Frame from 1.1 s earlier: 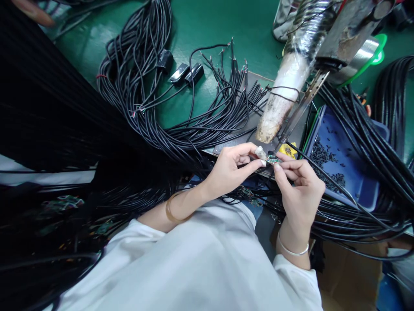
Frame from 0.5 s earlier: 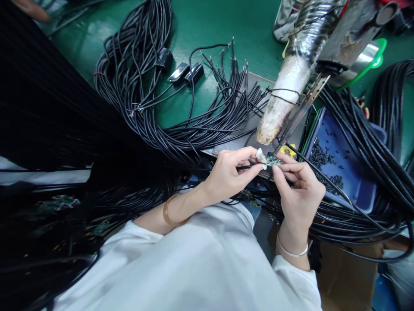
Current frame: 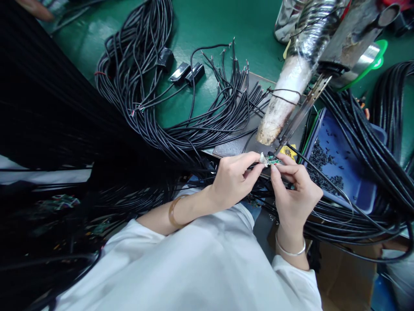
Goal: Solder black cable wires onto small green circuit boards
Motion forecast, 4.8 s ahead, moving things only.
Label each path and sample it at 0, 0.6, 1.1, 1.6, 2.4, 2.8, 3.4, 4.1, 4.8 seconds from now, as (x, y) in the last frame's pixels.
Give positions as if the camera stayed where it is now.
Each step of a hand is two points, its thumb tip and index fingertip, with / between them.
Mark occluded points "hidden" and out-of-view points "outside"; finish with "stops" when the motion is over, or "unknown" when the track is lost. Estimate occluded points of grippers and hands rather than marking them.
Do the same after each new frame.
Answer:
small green circuit board with cable: (272, 160) (275, 157) (275, 158) (275, 158) (271, 163) (264, 175) (246, 197) stops
left hand: (263, 163)/(262, 167) (264, 159)/(266, 162) (264, 158)/(268, 161) (265, 160)/(268, 162) (262, 168)/(265, 169) (251, 182)/(255, 173) (85, 187)/(116, 175) (129, 225)/(137, 214) (185, 181)/(190, 178)
right hand: (273, 169)/(274, 169) (274, 168)/(276, 171) (275, 167)/(277, 170) (275, 167)/(277, 170) (273, 177)/(276, 179) (266, 191)/(268, 192) (298, 214)/(303, 210) (278, 214)/(280, 204) unknown

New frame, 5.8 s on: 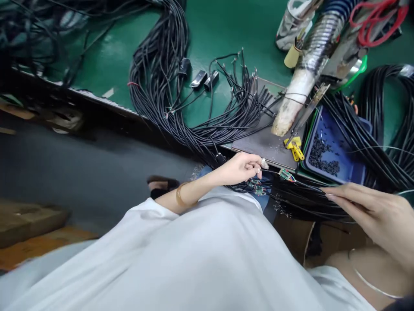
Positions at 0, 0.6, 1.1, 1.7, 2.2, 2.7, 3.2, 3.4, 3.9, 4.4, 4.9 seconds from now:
black cable with stripped end: hidden hidden hidden hidden hidden hidden (231, 99) (225, 83) (274, 169) (270, 163) (271, 163)
thin silver solder wire: hidden hidden hidden hidden hidden (371, 166) (370, 166) (371, 167) (388, 161) (385, 159) (385, 157)
left hand: (260, 173)/(267, 171) (280, 190)/(276, 188) (269, 174)/(267, 169) (236, 114)/(233, 114) (199, 103)/(192, 105) (239, 127)/(239, 123) (242, 102)/(232, 113) (246, 97)/(240, 120) (276, 173)/(272, 175) (277, 165)/(269, 168) (274, 163)/(271, 168)

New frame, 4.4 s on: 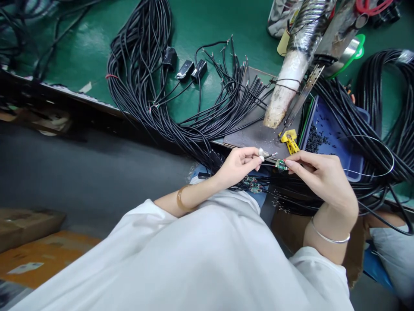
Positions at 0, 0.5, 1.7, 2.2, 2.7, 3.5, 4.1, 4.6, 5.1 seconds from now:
small green circuit board with cable: (281, 165) (283, 164) hidden hidden (279, 158) (280, 148) (281, 145) (283, 143) (285, 139)
black cable with stripped end: (264, 157) (265, 157) (263, 160) (263, 157) (260, 149) (262, 148) (262, 146) (264, 145) (264, 141)
thin silver solder wire: (387, 149) (388, 147) (368, 159) (365, 159) (360, 166) (361, 153) (360, 148) (362, 147) (365, 143)
left hand: (271, 160)/(264, 163) (268, 158)/(266, 163) (269, 161)/(266, 168) (271, 157)/(262, 167) (270, 149)/(265, 157) (275, 150)/(269, 156) (274, 147)/(272, 151) (275, 143)/(269, 151) (280, 141)/(277, 146)
right hand: (286, 164)/(285, 167) (288, 163)/(287, 166) (275, 167)/(272, 162) (273, 163)/(273, 161) (295, 202)/(295, 177) (285, 153)/(287, 158) (285, 151)/(289, 157) (285, 148)/(289, 153) (287, 145)/(290, 150)

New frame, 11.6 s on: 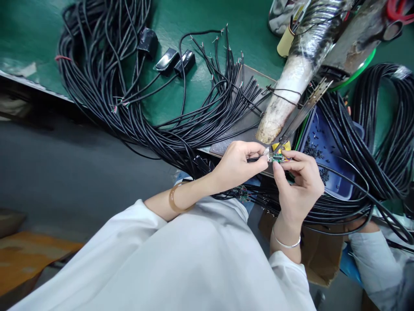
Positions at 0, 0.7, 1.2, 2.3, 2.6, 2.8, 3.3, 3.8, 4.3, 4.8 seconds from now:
small green circuit board with cable: (277, 158) (275, 161) (274, 176) (274, 197) (279, 189) (276, 180) (278, 178) (278, 177) (277, 175) (274, 183)
black cable with stripped end: (256, 159) (254, 160) (258, 177) (258, 197) (262, 190) (260, 183) hidden hidden hidden hidden
black plastic housing on cable: (185, 62) (185, 62) (185, 62) (152, 76) (180, 121) (194, 144) (205, 155) (208, 162) stops
thin silver solder wire: (359, 172) (358, 175) (371, 179) (321, 126) (369, 181) (360, 176) (364, 175) (370, 184) (348, 183) (361, 186)
left hand: (268, 158)/(264, 168) (266, 161)/(262, 169) (265, 173)/(255, 182) (52, 18)/(80, 35) (206, 139)/(210, 134) (263, 184)/(258, 187) (264, 178)/(262, 179) (265, 174)/(254, 179) (262, 172)/(253, 179) (263, 176)/(257, 184)
right hand: (275, 163)/(279, 168) (274, 168)/(278, 172) (281, 174)/(282, 176) (279, 198)/(284, 200) (283, 180)/(289, 184) (283, 171)/(287, 176) (287, 168)/(290, 173) (295, 191)/(294, 189) (271, 184)/(272, 181) (282, 179)/(280, 171)

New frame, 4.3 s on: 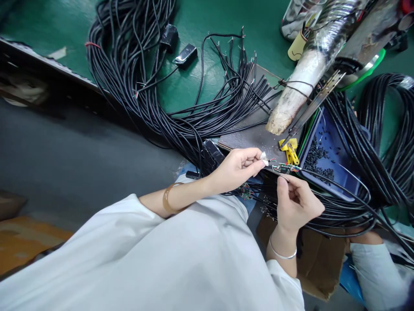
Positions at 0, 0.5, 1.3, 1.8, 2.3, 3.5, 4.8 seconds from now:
small green circuit board with cable: (283, 168) (280, 174) (281, 172) (277, 174) (279, 172) (283, 158) (284, 154)
thin silver solder wire: (356, 177) (370, 178) (344, 187) (367, 190) hidden hidden hidden
left hand: (269, 164)/(260, 171) (270, 167)/(263, 176) (270, 172)/(265, 172) (270, 174)/(265, 175) (271, 166)/(267, 173) (274, 156)/(269, 161) (272, 151)/(266, 156)
right hand: (276, 178)/(278, 175) (289, 172)/(287, 164) (274, 185)/(278, 174) (278, 180)/(282, 174) unknown

